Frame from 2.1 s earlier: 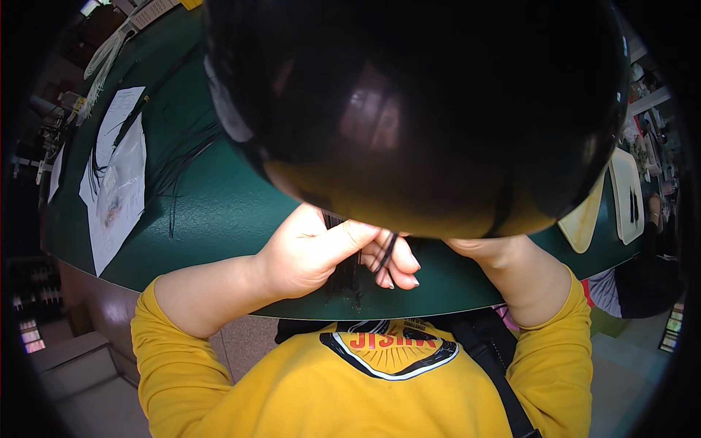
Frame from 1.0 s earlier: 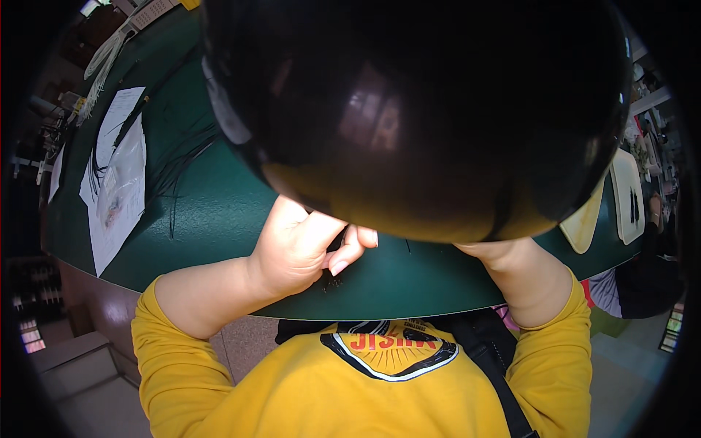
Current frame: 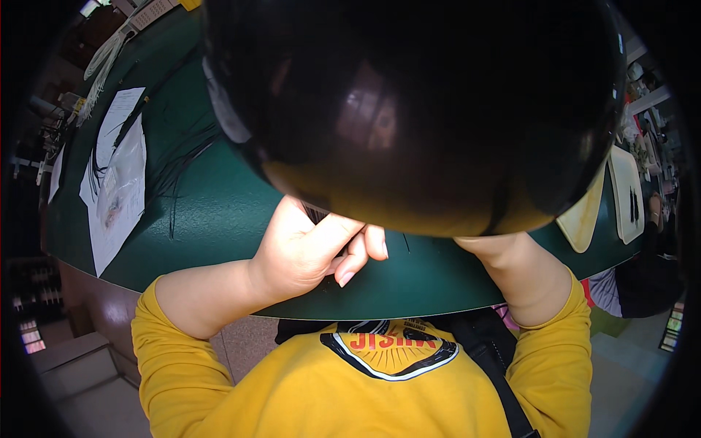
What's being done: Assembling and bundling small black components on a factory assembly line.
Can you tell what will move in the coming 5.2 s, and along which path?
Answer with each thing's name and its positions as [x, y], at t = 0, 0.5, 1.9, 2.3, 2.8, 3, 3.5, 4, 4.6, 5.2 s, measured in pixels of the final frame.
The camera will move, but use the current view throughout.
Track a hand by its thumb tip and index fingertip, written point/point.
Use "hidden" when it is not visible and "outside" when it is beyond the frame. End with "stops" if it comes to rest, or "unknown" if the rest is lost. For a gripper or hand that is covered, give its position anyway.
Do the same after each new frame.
bundle of short black wires: [320, 218] [318, 213] [314, 230] [323, 234] [334, 239] [337, 244] [331, 202] [328, 208] stops
left hand: [364, 193]/[375, 206] [360, 204]/[381, 221] [359, 217]/[375, 213] [342, 200]/[357, 207] [347, 176]/[361, 202] [356, 187]/[369, 215] [377, 193]/[382, 225] [371, 199]/[382, 223] [372, 198]/[383, 222] [373, 200]/[385, 218]
right hand: [405, 160]/[404, 176] [389, 178]/[380, 190] [501, 99]/[464, 123] [450, 131]/[463, 118] [530, 140]/[546, 134] [471, 118]/[475, 109] [386, 185]/[385, 171] [397, 193]/[394, 170] [404, 174]/[402, 163] [402, 169]/[400, 166]

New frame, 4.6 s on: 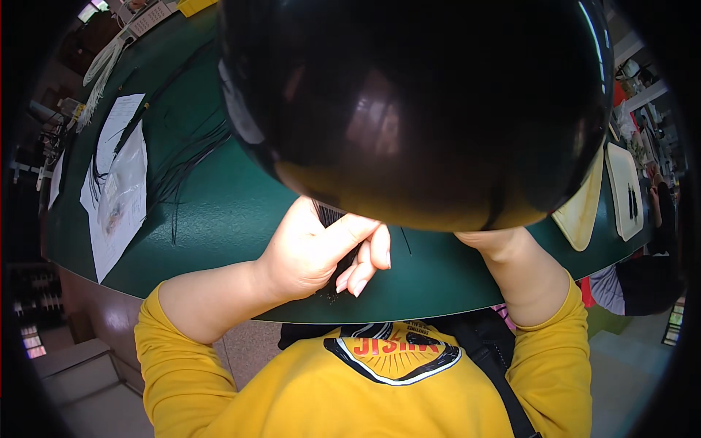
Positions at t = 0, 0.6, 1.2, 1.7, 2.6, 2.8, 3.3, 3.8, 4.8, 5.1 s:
right hand: [405, 180]/[404, 169] [404, 175]/[401, 172] [405, 179]/[390, 183] [411, 173]/[404, 168] [394, 201]/[381, 187] [393, 199]/[386, 189] [449, 148]/[426, 168] [394, 194]/[397, 189] [406, 172]/[405, 169] [406, 175]/[404, 174]

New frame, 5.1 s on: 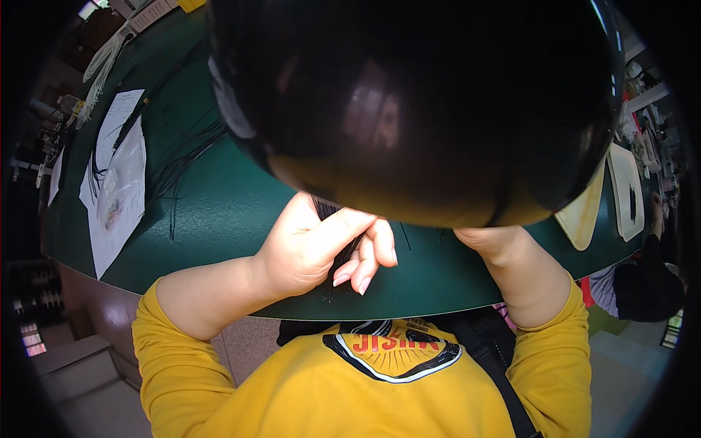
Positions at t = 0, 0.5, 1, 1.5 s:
left hand: [365, 196]/[385, 218] [375, 203]/[393, 218] [377, 211]/[387, 228] [376, 204]/[392, 234]
right hand: [404, 171]/[402, 170] [411, 177]/[408, 171] [402, 183]/[407, 179] [394, 207]/[388, 198]

